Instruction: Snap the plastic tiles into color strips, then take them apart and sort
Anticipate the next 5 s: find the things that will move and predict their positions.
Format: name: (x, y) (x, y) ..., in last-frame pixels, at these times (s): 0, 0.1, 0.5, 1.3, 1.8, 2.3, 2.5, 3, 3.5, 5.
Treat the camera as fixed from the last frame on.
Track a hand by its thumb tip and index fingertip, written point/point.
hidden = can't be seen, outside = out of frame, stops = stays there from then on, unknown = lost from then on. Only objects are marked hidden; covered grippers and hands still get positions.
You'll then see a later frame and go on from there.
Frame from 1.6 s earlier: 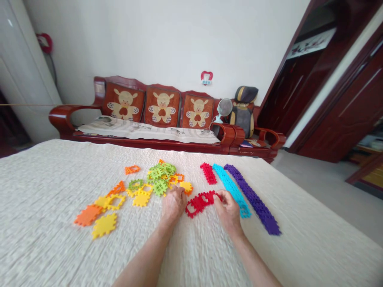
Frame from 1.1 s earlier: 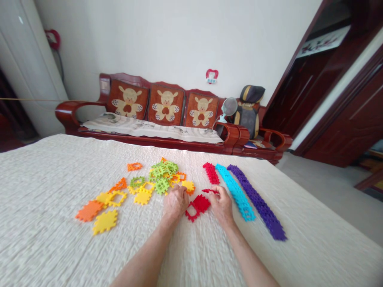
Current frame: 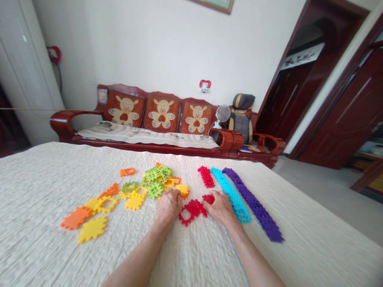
red window tile: (209, 199) (209, 198) (210, 183) (209, 184) (210, 187) (210, 187) (210, 187) (210, 187) (210, 187) hidden
red tile with rounded hole: (202, 210) (202, 210) (202, 210) (202, 210) (201, 212) (208, 209) (210, 211) (211, 206) (211, 205) (212, 190)
right hand: (204, 201)/(209, 194) (206, 199)/(209, 192) (206, 185)/(211, 176) (206, 185)/(209, 177) (203, 220)/(197, 207) (213, 206)/(210, 192) (214, 209)/(208, 195) (211, 212)/(207, 196) (210, 207)/(210, 195) (203, 203)/(200, 192)

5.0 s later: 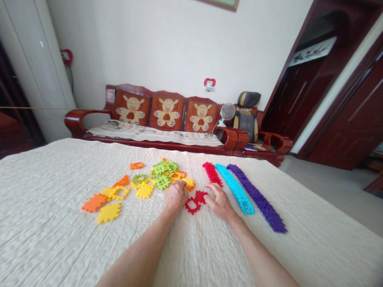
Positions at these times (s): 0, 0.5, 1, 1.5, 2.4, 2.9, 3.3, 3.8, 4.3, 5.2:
solid red square tile: (201, 196) (206, 192) (211, 188) (209, 196) (218, 185) stops
red square frame tile: (193, 205) (193, 205) (193, 205) (193, 205) (193, 205) (193, 205) (192, 205) (198, 201) (200, 201) (221, 192)
left hand: (184, 187)/(186, 186) (184, 188)/(186, 185) (184, 188)/(186, 186) (184, 187)/(186, 186) (184, 187)/(186, 187) (183, 187)/(186, 186) (178, 183)/(182, 179) stops
right hand: (208, 195)/(206, 185) (211, 191)/(206, 189) (217, 191)/(212, 186) (206, 197)/(213, 187) (216, 186)/(221, 181) (216, 187)/(219, 181) (195, 207)/(195, 197) (204, 208)/(194, 195) (201, 206)/(198, 193) (222, 192)/(220, 181)

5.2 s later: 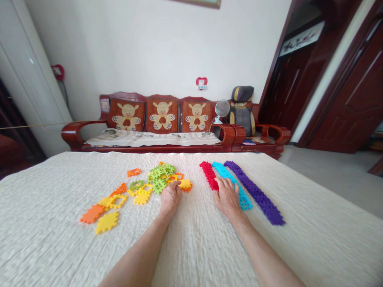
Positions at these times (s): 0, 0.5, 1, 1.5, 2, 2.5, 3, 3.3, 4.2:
left hand: (177, 187)/(180, 183) (176, 187)/(181, 184) (177, 187)/(181, 183) (177, 188)/(182, 184) (177, 188)/(182, 184) (177, 188)/(182, 184) (177, 189)/(181, 186) (163, 195)/(171, 189) (157, 192)/(164, 184)
right hand: (218, 190)/(215, 179) (214, 191)/(208, 180) (201, 199)/(194, 196) (201, 199)/(193, 196) (200, 198)/(193, 196) (200, 198)/(193, 196) (199, 198)/(193, 196) (200, 197)/(194, 196) (189, 188)/(183, 183)

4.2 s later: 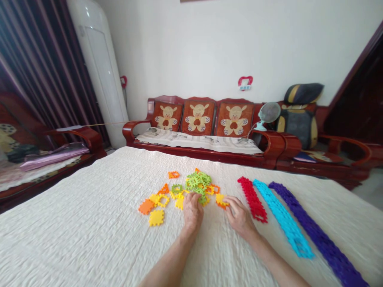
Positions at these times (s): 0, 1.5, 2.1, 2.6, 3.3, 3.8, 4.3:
green four-pane window tile: (198, 192) (200, 213) stops
left hand: (195, 202)/(202, 196) (192, 195)/(195, 192) (189, 195)/(193, 190) (189, 196)/(194, 190) (186, 195)/(189, 187) stops
right hand: (228, 207)/(222, 201) (209, 192)/(207, 185) (215, 188)/(211, 186) (217, 185)/(213, 182) (196, 179)/(192, 177) (221, 180)/(217, 175) (214, 186)/(207, 179)

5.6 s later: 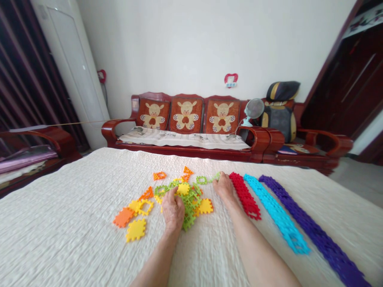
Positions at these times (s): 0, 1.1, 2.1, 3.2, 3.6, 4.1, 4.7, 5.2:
solid yellow square tile: (184, 189) (184, 189) (184, 189) (184, 189) (185, 188) (184, 188) (185, 188) (183, 204)
left hand: (175, 198)/(177, 188) (176, 198)/(177, 188) (175, 197)/(176, 188) (174, 197)/(177, 189) (183, 201)/(188, 197) (175, 199)/(179, 193) (178, 197)/(182, 186) (170, 197)/(177, 194)
right hand: (217, 180)/(219, 173) (216, 183)/(216, 175) (214, 182)/(211, 179) (200, 194)/(195, 188) (203, 191)/(198, 185) (201, 192)/(198, 185) (201, 193)/(197, 186) (198, 193)/(194, 187)

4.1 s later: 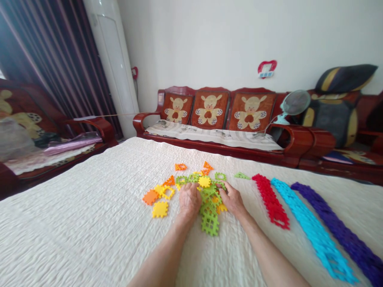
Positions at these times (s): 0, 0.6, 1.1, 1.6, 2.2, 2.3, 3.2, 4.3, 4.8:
solid yellow square tile: (204, 182) (205, 182) (202, 196) stops
green cutout tile: (218, 184) (218, 184) (218, 185) (208, 187) (214, 185) (214, 185) (238, 177) (222, 174) (236, 180)
left hand: (195, 190)/(199, 185) (197, 189)/(202, 180) (190, 188)/(196, 186) (182, 184)/(186, 177) (184, 184)/(189, 179) (184, 184)/(189, 180) (173, 181)/(176, 174) stops
right hand: (221, 188)/(218, 181) (221, 189)/(217, 181) (218, 188)/(215, 182) (210, 196)/(204, 191) (221, 186)/(216, 182) (222, 186)/(217, 182) (238, 180)/(238, 175) (225, 177)/(222, 176) (236, 182)/(235, 172)

